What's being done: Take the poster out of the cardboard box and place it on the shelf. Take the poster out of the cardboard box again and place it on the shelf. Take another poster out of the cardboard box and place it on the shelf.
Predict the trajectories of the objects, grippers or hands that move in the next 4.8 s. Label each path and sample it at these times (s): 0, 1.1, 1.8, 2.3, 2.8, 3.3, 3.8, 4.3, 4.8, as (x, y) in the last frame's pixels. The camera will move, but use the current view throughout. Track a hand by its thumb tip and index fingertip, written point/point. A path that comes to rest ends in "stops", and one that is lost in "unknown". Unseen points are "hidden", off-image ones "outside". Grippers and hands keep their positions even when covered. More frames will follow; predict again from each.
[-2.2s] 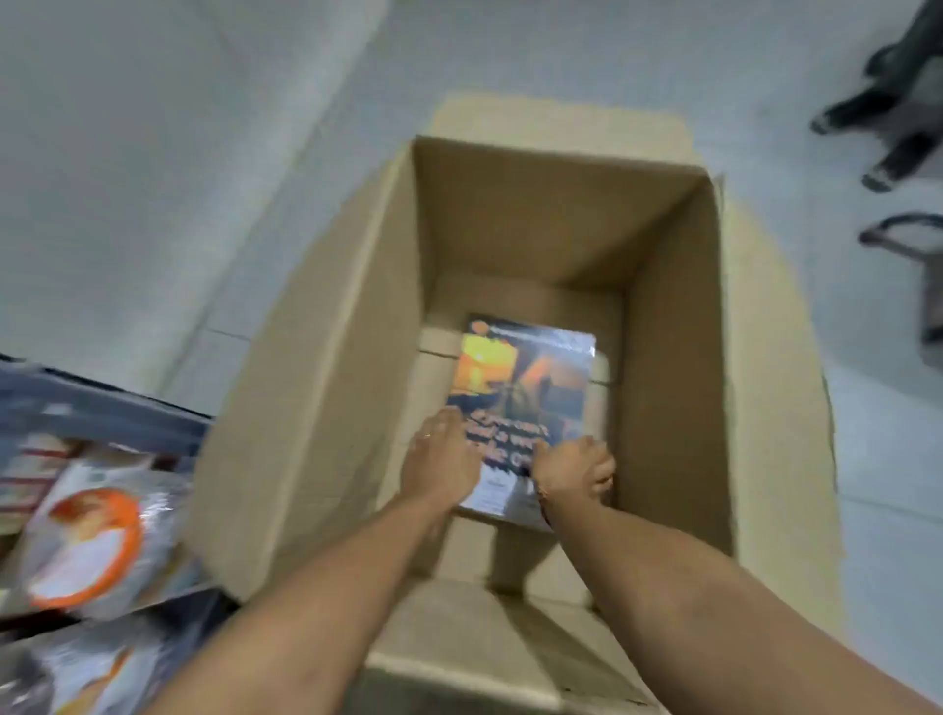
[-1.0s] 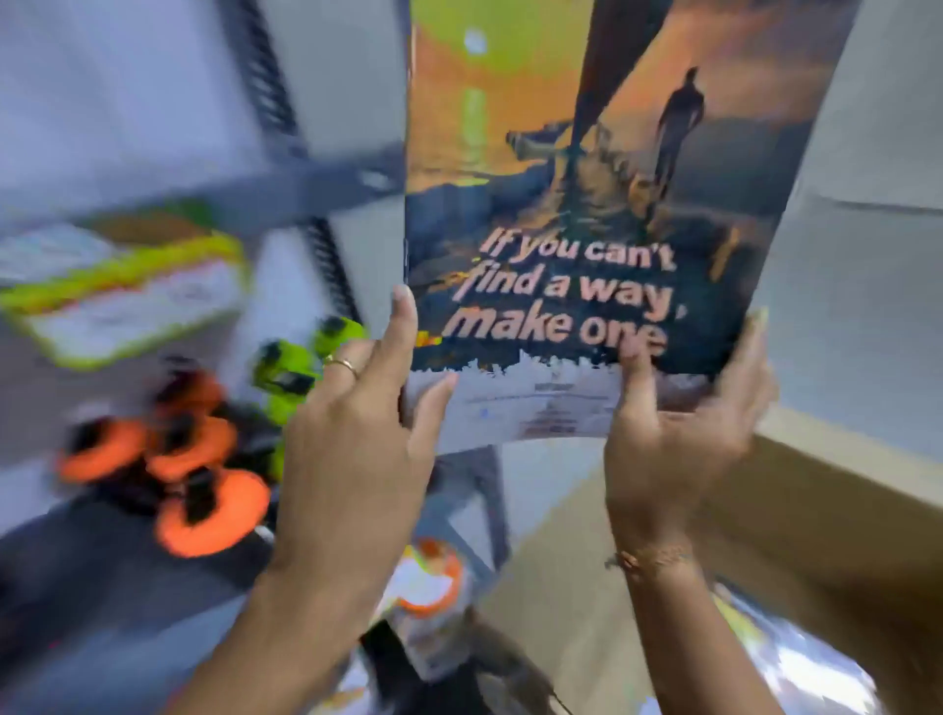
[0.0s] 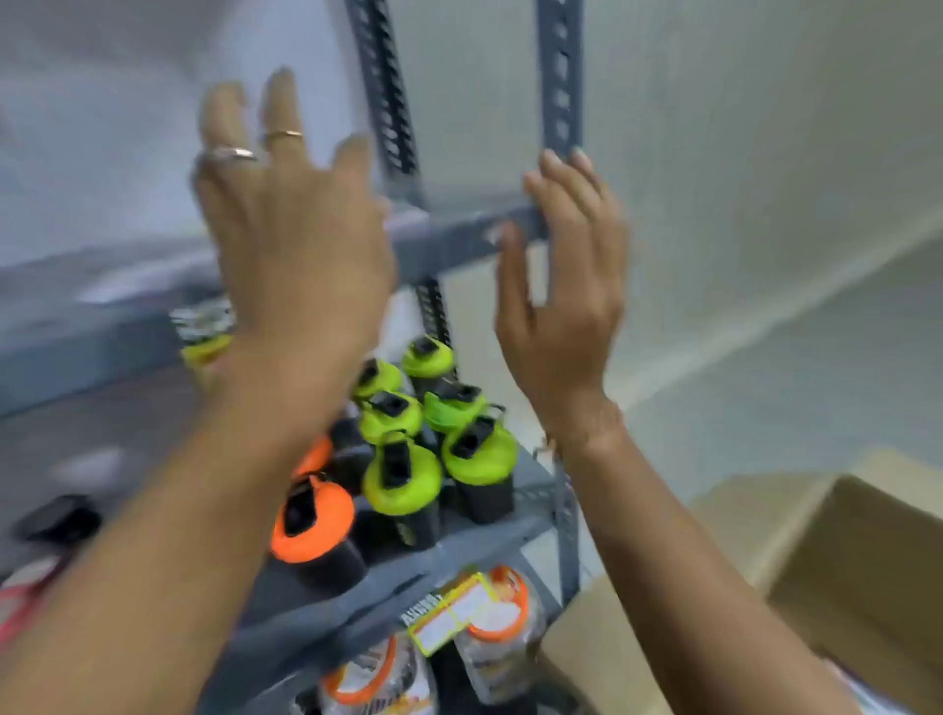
sunset poster booklet reading "If you can't find a way, make one": (869, 697) outside (449, 199) (200, 233) hidden hidden hidden hidden (257, 248)
colorful poster booklet reading "Present is a gift, open it": hidden hidden hidden hidden outside outside outside (875, 392) (128, 35)
left hand: (373, 202)/(357, 155) outside (460, 400)/(337, 304) (204, 260)/(152, 269) (738, 568)/(767, 517) outside outside (607, 501)/(570, 413) (115, 170)/(89, 223)
right hand: (518, 221)/(539, 183) outside (678, 286)/(800, 212) (366, 162)/(373, 158) (810, 565)/(810, 526) outside outside (809, 528)/outside (338, 107)/(344, 86)

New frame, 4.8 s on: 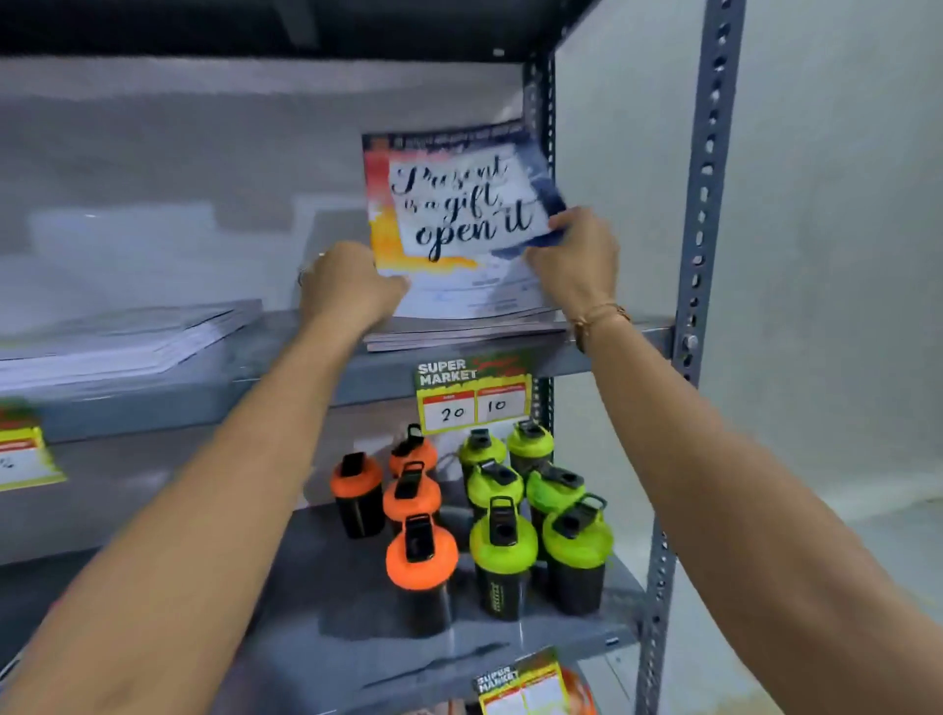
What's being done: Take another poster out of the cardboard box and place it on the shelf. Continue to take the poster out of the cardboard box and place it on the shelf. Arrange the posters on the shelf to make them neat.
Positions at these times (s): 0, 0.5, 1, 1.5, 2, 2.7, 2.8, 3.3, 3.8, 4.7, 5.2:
colorful poster booklet reading "Present is a gift, open it": (463, 221) hidden hidden hidden hidden (463, 326) (463, 326) hidden hidden hidden hidden
colorful poster booklet reading "Present is a gift, open it": outside outside outside outside outside (444, 282) (449, 297) (480, 288) stops
left hand: (403, 276)/(382, 304) (755, 535)/(737, 494) outside outside (762, 636)/(711, 533) (386, 292)/(361, 303) (384, 300)/(368, 314) (430, 283)/(422, 313) (424, 321)/(406, 294) (405, 321)/(391, 311) (401, 325)/(383, 305)
right hand: (537, 252)/(542, 239) (854, 567)/(864, 556) outside outside outside (520, 276)/(529, 274) (516, 290)/(535, 287) (540, 290)/(559, 297) (548, 307)/(569, 306) (552, 312)/(564, 299) (561, 317)/(559, 297)

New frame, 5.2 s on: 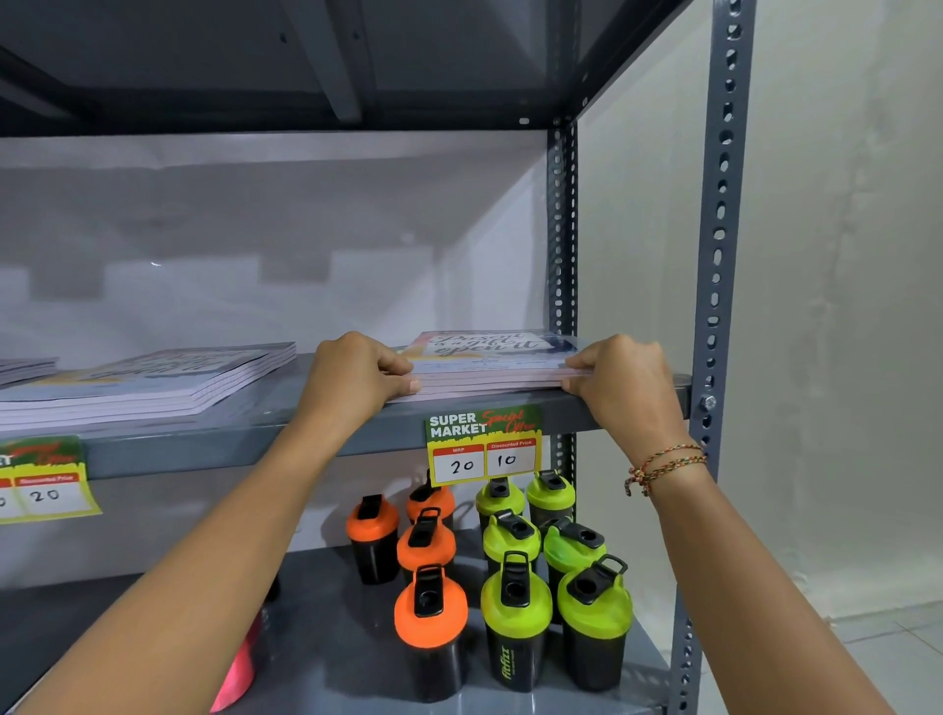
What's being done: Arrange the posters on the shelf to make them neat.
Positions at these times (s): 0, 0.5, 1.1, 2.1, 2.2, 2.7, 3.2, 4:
left hand: (416, 377)/(401, 356) (415, 375)/(403, 357) (414, 378)/(403, 357) (412, 375)/(404, 358) (412, 377)/(404, 358) (406, 390)/(403, 359) (406, 388)/(402, 355) (472, 385)/(492, 351)
right hand: (574, 372)/(573, 353) (575, 370)/(575, 353) (578, 366)/(577, 351) (582, 363)/(577, 353) (584, 361)/(579, 352) (574, 374)/(575, 354) (565, 374)/(571, 346) (507, 377)/(489, 358)

